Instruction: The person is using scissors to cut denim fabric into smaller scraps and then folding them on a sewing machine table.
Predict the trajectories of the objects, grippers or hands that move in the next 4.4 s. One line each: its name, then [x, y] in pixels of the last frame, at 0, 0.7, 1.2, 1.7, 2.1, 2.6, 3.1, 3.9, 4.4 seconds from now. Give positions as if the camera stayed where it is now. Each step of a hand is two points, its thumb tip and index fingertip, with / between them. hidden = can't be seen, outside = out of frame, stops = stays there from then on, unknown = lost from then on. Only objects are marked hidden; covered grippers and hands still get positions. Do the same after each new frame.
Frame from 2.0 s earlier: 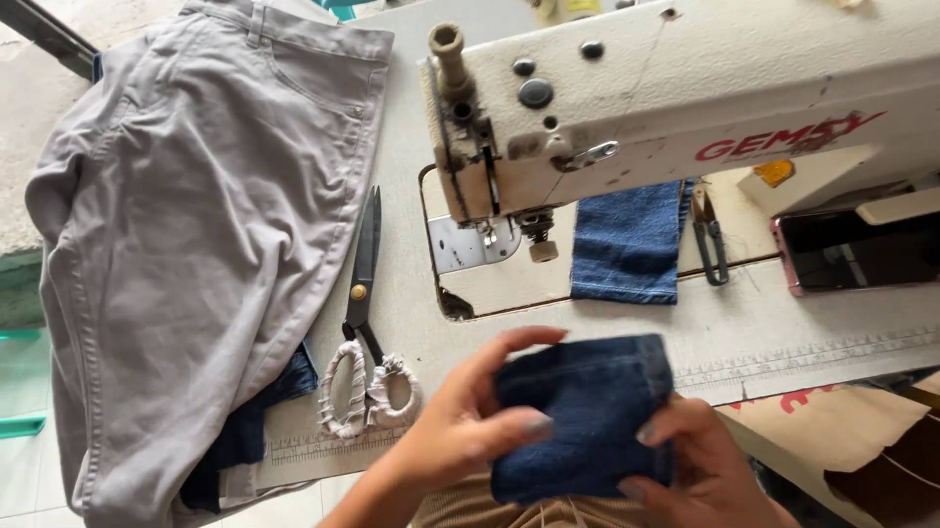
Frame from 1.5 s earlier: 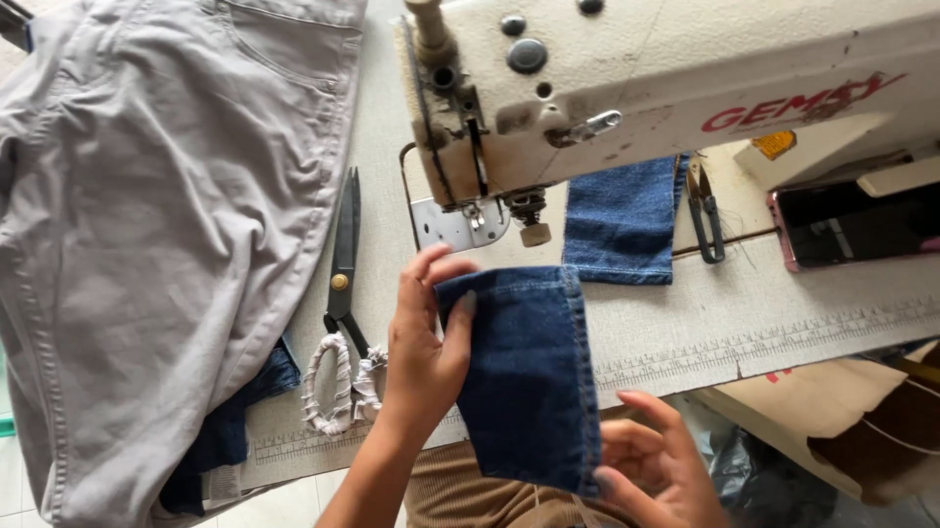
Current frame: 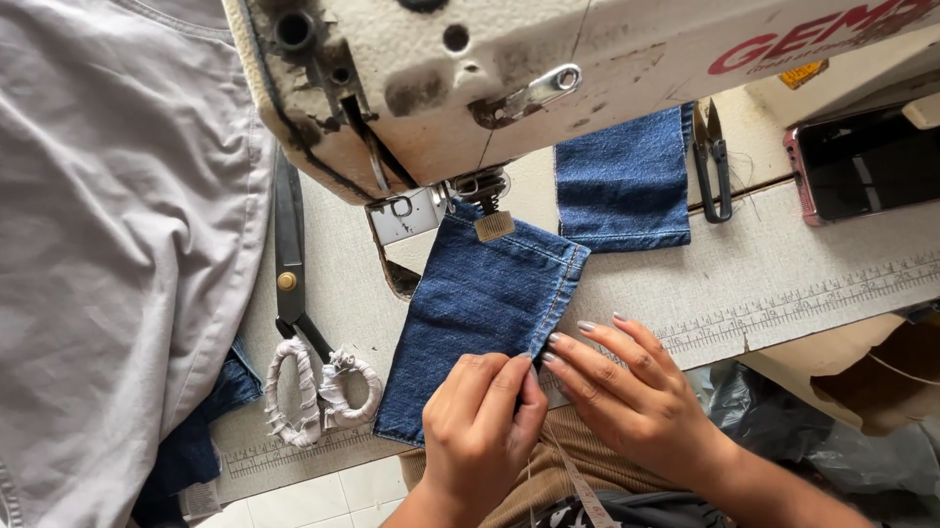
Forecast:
denim offcut with raw edges: [623, 183] [623, 183] [623, 183] [621, 174] [674, 156] stops
left hand: [528, 369]/[528, 361] [546, 370]/[539, 367] [546, 382]/[540, 362] [535, 395]/[541, 364] [534, 391]/[540, 366] [527, 394]/[532, 367] [532, 398]/[534, 371] [511, 417]/[510, 401] [521, 429]/[508, 422]
right hand: [567, 386]/[549, 362] [571, 390]/[552, 364] [568, 369]/[558, 305] [591, 319]/[573, 241] [586, 304]/[555, 284] [578, 291]/[549, 288] [573, 281]/[545, 284] [565, 300]/[548, 274] [563, 286]/[574, 252]

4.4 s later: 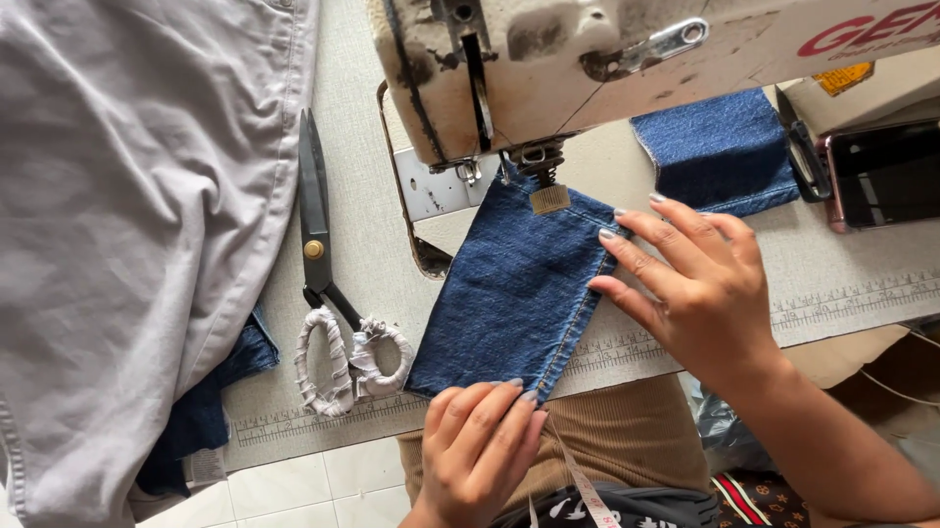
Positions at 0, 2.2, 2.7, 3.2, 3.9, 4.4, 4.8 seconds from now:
denim leg offcut with side seam: [514, 290] [534, 302] [535, 311] [539, 313] [535, 321] stops
large scissors with cloth-wrapped handles: [314, 252] hidden [470, 519] [478, 515] [477, 518] [476, 516] [469, 516]
right hand: [592, 274]/[606, 241] [537, 430]/[537, 441] [540, 440]/[528, 439] [546, 445]/[537, 448] [537, 458]/[530, 461] [541, 452]/[540, 460] [546, 442]/[543, 435]

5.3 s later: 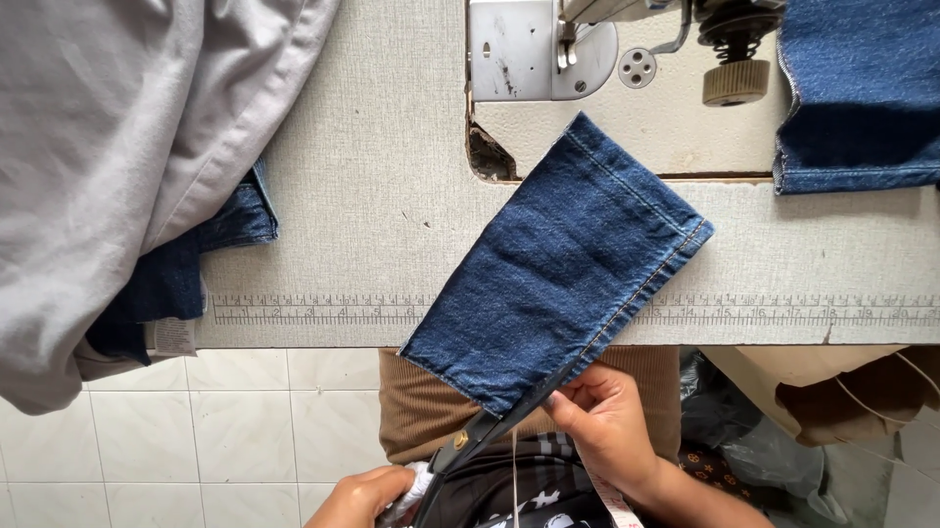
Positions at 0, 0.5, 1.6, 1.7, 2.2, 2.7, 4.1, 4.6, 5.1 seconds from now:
denim leg offcut with side seam: [558, 268] [553, 271] [524, 301] [523, 303] [515, 307] [511, 305] [503, 325] [500, 332] [493, 333]
large scissors with cloth-wrapped handles: [463, 439] [459, 438] [456, 443] [457, 442] [464, 436] [464, 437] [467, 429] [480, 415] [478, 418]
left hand: [431, 522]/[414, 506] [420, 524]/[408, 522] [418, 526]/outside [421, 524]/[400, 522] outside/[433, 485] [429, 523]/[415, 524] [437, 513]/[413, 491] [446, 516]/[431, 459] [443, 496]/[407, 485]
right hand: [546, 397]/[544, 391] [537, 398]/[537, 390] [554, 392]/[552, 383] [569, 379]/[566, 361] [549, 398]/[546, 389] [556, 388]/[553, 379] [578, 378]/[569, 361] [580, 390]/[567, 378] [594, 380]/[592, 362]

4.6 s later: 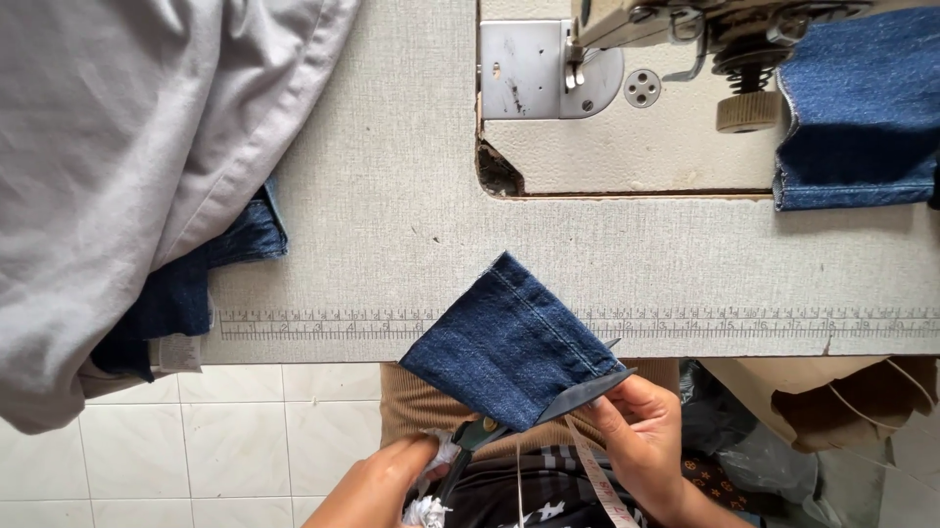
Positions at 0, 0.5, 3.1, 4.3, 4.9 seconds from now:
denim leg offcut with side seam: [510, 342] [501, 345] outside outside outside
denim offcut with raw edges: [858, 114] [858, 114] [858, 114] outside hidden
large scissors with cloth-wrapped handles: [489, 425] [489, 427] [497, 169] [573, 191] [573, 191]
looped denim seam strip: hidden hidden [684, 91] [721, 67] [746, 118]
straight denim seam strip: hidden hidden [706, 97] [862, 126] [808, 185]
left hand: [457, 527]/[440, 470] [454, 507]/[418, 496] [487, 292]/[435, 257] [857, 100]/outside [753, 221]/[806, 218]
right hand: [591, 399]/[578, 388] [605, 390]/[602, 372] outside outside outside

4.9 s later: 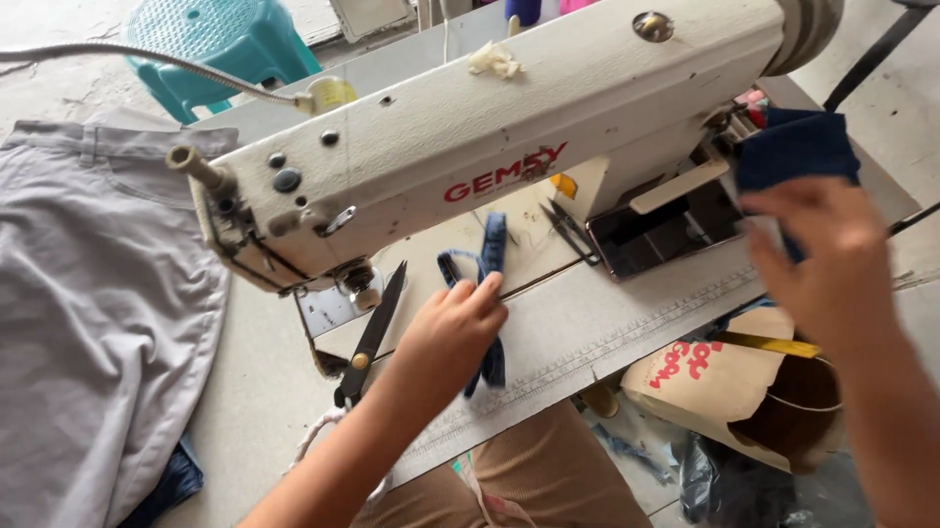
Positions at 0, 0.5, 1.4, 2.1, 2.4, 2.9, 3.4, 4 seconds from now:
large scissors with cloth-wrapped handles: [360, 361] [350, 362] [219, 405] stops
small black thread snips: [570, 232] [556, 216] [355, 388] [297, 453] [275, 365] [365, 390] [369, 391] [368, 382]
looped denim seam strip: [452, 273] [465, 340] [467, 352] [413, 433] [395, 394] [396, 374] [401, 374] [414, 368]
left hand: [473, 326]/[496, 312] [350, 414]/[334, 360] [375, 373]/[392, 343] [355, 444]/[347, 401] [315, 362]/[262, 332] [378, 394]/[365, 372] [381, 392]/[368, 373] [378, 379]/[373, 375]
right hand: [744, 226]/[738, 196] [567, 247]/[584, 239] [449, 338]/[444, 320] [399, 398]/[409, 395] [416, 376]/[412, 385] [423, 371]/[411, 364] [426, 372]/[415, 367] [426, 383]/[423, 380]

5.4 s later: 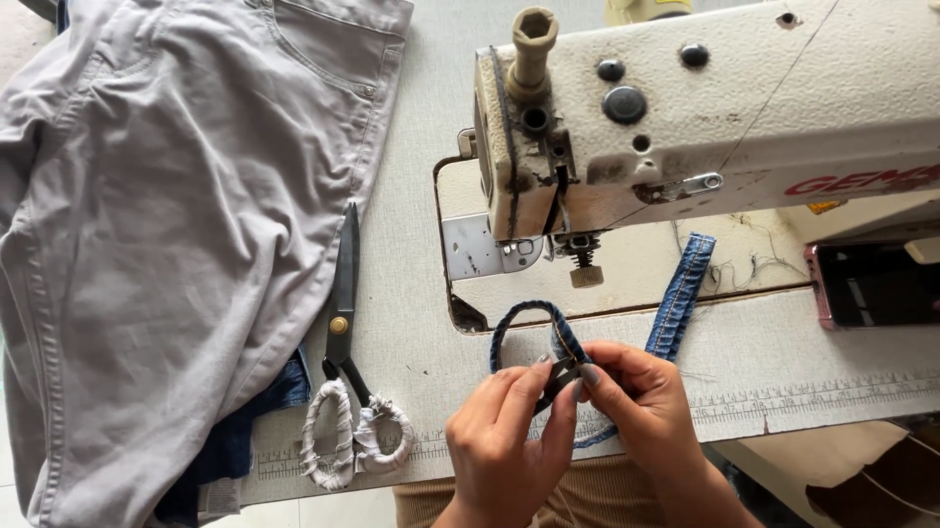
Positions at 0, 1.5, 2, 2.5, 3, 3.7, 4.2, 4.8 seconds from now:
small black thread snips: [555, 384] [525, 386] [523, 374] [550, 386] [557, 379] [554, 384] [555, 384] [531, 374]
left hand: [569, 382]/[555, 368] [556, 377]/[545, 361] [510, 367]/[518, 345] [564, 393]/[547, 355] [568, 383]/[547, 345] [552, 384]/[553, 364] [557, 384]/[552, 365] [555, 376]/[538, 343]

